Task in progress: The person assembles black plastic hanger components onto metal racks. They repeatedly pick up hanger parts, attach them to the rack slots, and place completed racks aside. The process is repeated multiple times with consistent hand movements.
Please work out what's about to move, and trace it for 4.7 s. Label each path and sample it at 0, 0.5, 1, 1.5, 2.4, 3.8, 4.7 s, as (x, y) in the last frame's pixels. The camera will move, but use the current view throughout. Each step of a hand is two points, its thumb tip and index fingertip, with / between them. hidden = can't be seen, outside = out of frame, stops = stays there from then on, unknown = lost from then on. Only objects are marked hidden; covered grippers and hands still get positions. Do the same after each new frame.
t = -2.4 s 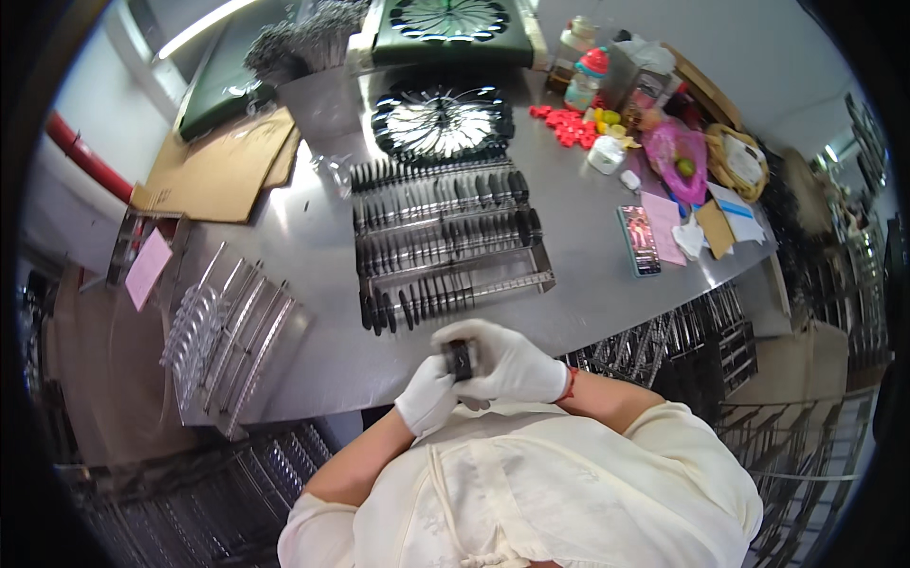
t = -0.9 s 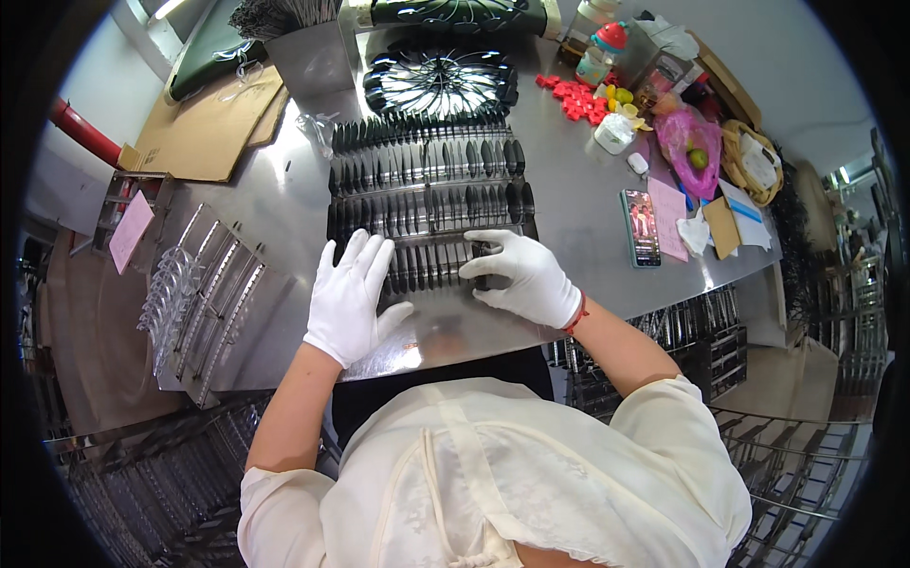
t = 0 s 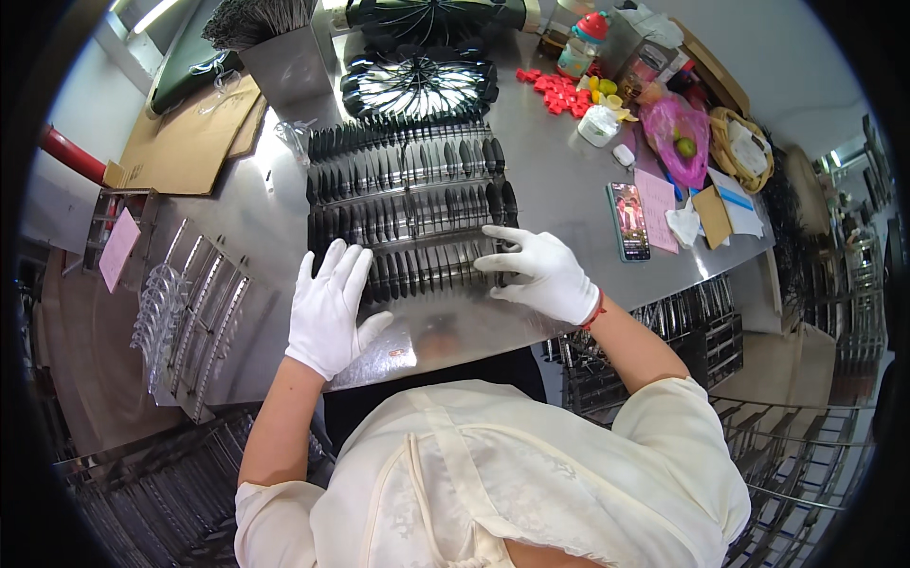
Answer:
metal rack filled with black pieces: (409, 213) (409, 213) (409, 213) (409, 213) (410, 210) (414, 218) (470, 221)
small stack of black lenses: (500, 266) (507, 264) (521, 257) (562, 231) hidden hidden hidden
thin metal rod: hidden hidden hidden hidden hidden (156, 188) (233, 274)
left hand: (387, 315)/(364, 251) (386, 316)/(363, 251) (435, 320)/(425, 246) (437, 324)/(434, 247) (166, 263)/(182, 241) (66, 222)/(78, 209) (168, 243)/(185, 251)
right hand: (504, 292)/(486, 268) (505, 291)/(492, 266) (525, 286)/(513, 242) (541, 264)/(566, 201) (349, 309)/(345, 248) (523, 284)/(533, 272) (571, 285)/(574, 281)

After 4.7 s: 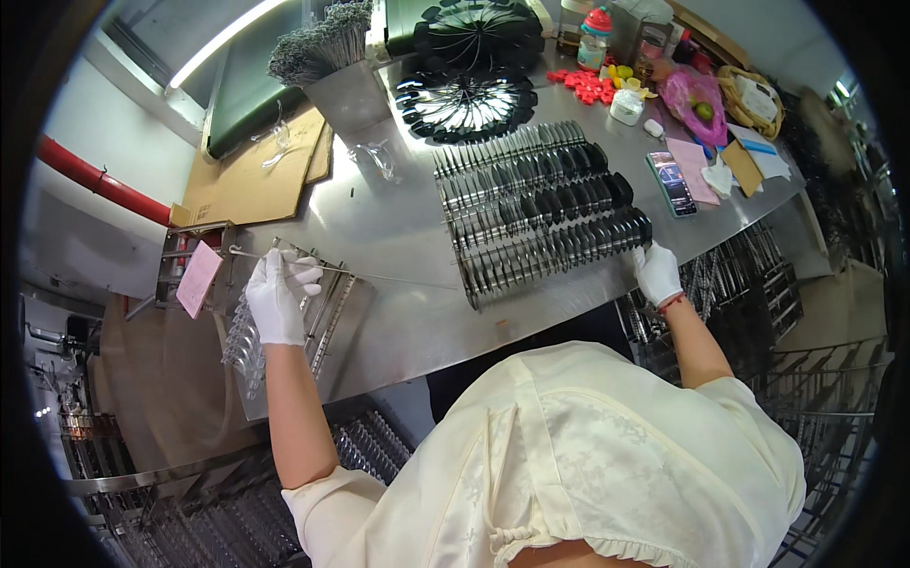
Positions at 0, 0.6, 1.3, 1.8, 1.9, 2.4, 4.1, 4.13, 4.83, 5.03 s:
metal rack filled with black pieces: (537, 210) (546, 207) (514, 202) (491, 218) (489, 221) (464, 234) (499, 111) (486, 100) hidden hidden
thin metal rod: (341, 271) (403, 276) hidden hidden hidden hidden hidden hidden hidden hidden
left hand: (274, 248)/(291, 255) (314, 252)/(330, 257) (362, 255)/(376, 266) (398, 284)/(409, 283) (403, 283)/(417, 292) (417, 303)/(408, 307) (444, 242)/(468, 248) (446, 242)/(477, 247) (361, 277)/(423, 248) (356, 281)/(408, 256)
right hand: (636, 246)/(637, 244) (644, 234)/(649, 237) (617, 234)/(624, 237) (588, 266)/(596, 263) (584, 270)/(593, 267) (563, 100)/(571, 106) (554, 177)/(576, 117) (580, 177)/(604, 117) unknown

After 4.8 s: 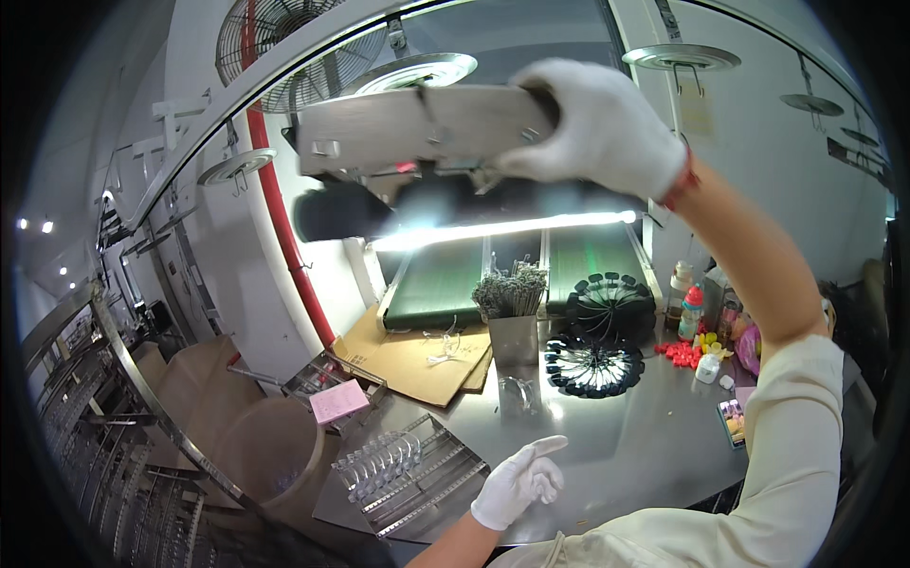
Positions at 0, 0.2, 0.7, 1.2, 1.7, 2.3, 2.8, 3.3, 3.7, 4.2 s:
metal rack filled with black pieces: (434, 156) (405, 126) (430, 128) (493, 130) stops
black spoked wheel of lenses: (609, 302) (609, 302) (609, 302) (615, 307) (610, 300) (524, 422) (490, 422) (532, 417) (508, 416) (548, 416)
black spoked wheel of lenses: (594, 364) (594, 364) (594, 364) (594, 364) (594, 364) (600, 358) (576, 364) (553, 404) (536, 403) (567, 404)
left hand: (524, 446)/(562, 443) (511, 452)/(547, 449) (497, 456)/(528, 454) (530, 451)/(549, 459) (533, 417)/(545, 420) (556, 404)/(550, 373) (526, 392)/(518, 377) (583, 405)/(570, 369) (570, 407)/(550, 364) (551, 395)/(555, 379)
right hand: (506, 161)/(524, 93) (430, 119)/(458, 67) (424, 110)/(440, 73) (623, 281)/(627, 277) (621, 284)/(624, 287) (577, 355)/(575, 362) (601, 338)/(593, 346) (577, 386)/(565, 392) (564, 395)/(560, 394) (583, 411)/(586, 411)

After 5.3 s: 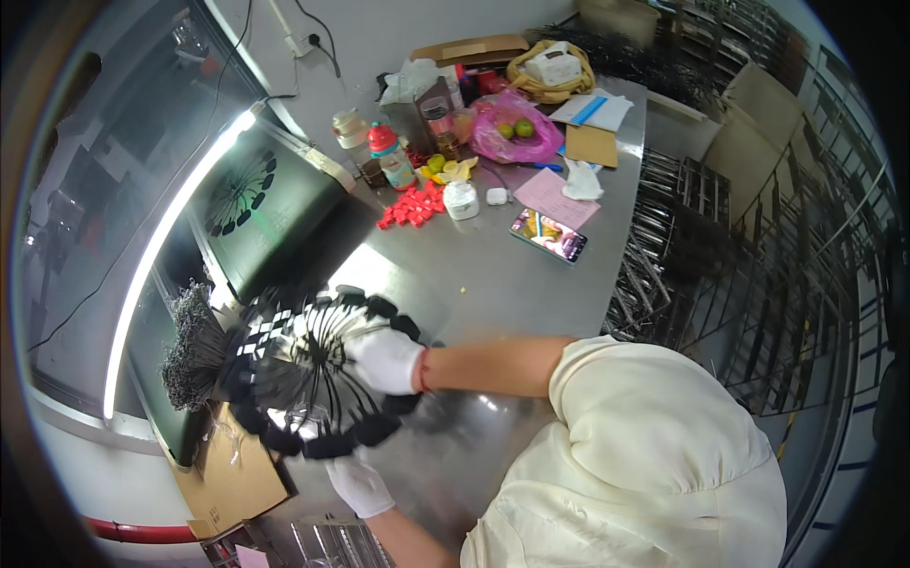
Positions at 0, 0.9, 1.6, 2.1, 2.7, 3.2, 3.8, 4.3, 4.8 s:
black spoked wheel of lenses: (316, 372) (360, 497) (351, 437) (356, 438) (335, 480) (312, 563) outside (337, 546) (426, 534)
black spoked wheel of lenses: (327, 358) (376, 503) hidden hidden hidden hidden hidden hidden hidden
empty slotted metal rack: hidden hidden hidden (631, 276) (706, 253) (465, 410) (467, 424) stops
left hand: (340, 452)/(324, 437) (417, 508)/(326, 445) (364, 451)/(319, 403) (372, 451)/(333, 406) (364, 496)/(311, 449) (283, 562)/(283, 548) outside/(338, 518) outside/(318, 529) (427, 554)/(408, 518)
right hand: (356, 366)/(356, 353) (427, 487)/(381, 450) (472, 426)/(463, 412) (591, 304)/(609, 298) (705, 265)/(708, 275) (498, 417)/(502, 392) (372, 449)/(330, 445) (458, 403)/(444, 404) (475, 453)/(458, 462)

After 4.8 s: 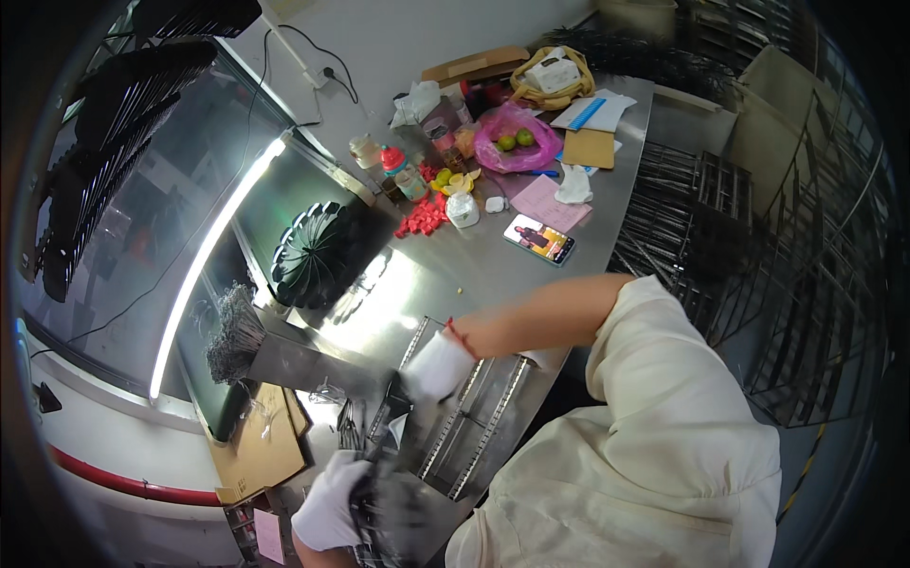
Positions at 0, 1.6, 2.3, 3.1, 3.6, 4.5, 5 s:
black spoked wheel of lenses: (387, 490) (267, 509) (289, 488) (243, 470) (302, 444) (345, 422) (338, 424)
left hand: (386, 508)/(373, 472) (306, 478)/(314, 432) (355, 467)/(341, 425) (292, 472)/(266, 426) (331, 486)/(285, 411) (327, 419)/(333, 393) (354, 413)/(324, 392)
right hand: (433, 425)/(418, 430) (416, 382)/(404, 384) (366, 391)/(345, 390) (490, 294)/(485, 279) (373, 397)/(345, 350) (380, 400)/(371, 385) (392, 430)/(377, 415)

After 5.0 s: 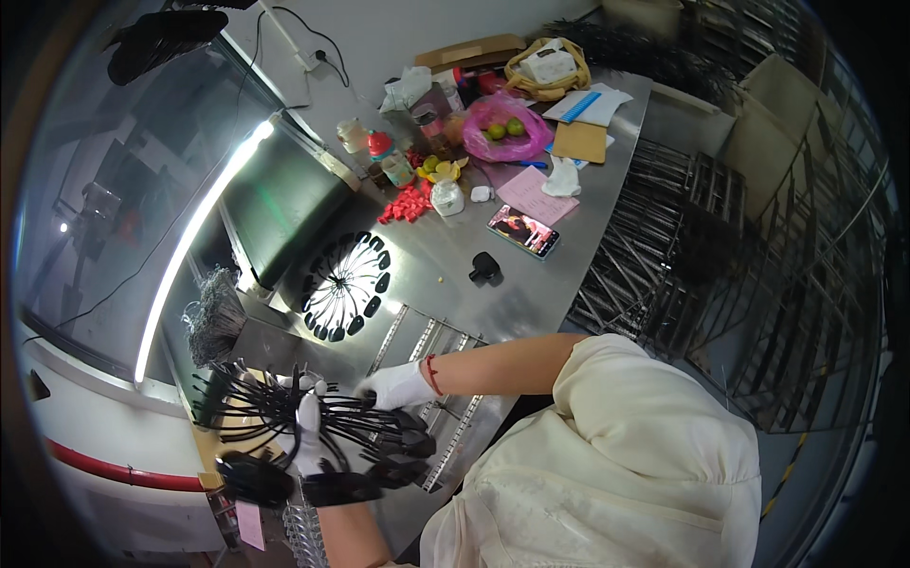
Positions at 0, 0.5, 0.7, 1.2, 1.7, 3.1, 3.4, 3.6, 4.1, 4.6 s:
black spoked wheel of lenses: (306, 415) (301, 423) (333, 416) (338, 420) (345, 382) (246, 426) outside hidden hidden hidden
stack of black lenses: hidden (391, 395) (393, 399) (396, 408) hidden (457, 400) (442, 420) (462, 389) (432, 419) (404, 447)
left hand: (329, 400)/(300, 378) (329, 408)/(274, 376) (365, 391)/(287, 365) (375, 381)/(283, 347) (373, 375)/(330, 323) (334, 342)/(308, 305) (433, 128)/(407, 93) (449, 288)/(455, 266) (460, 429)/(468, 419) (430, 445)/(438, 434)
right hand: (368, 417)/(354, 402) (377, 413)/(367, 400) (369, 415)/(360, 408) (380, 415)/(374, 421) (398, 411)/(398, 424) (437, 415)/(417, 397) (440, 447)/(421, 435) (436, 389)/(427, 383) (440, 481)/(432, 464) (413, 454)/(383, 430)

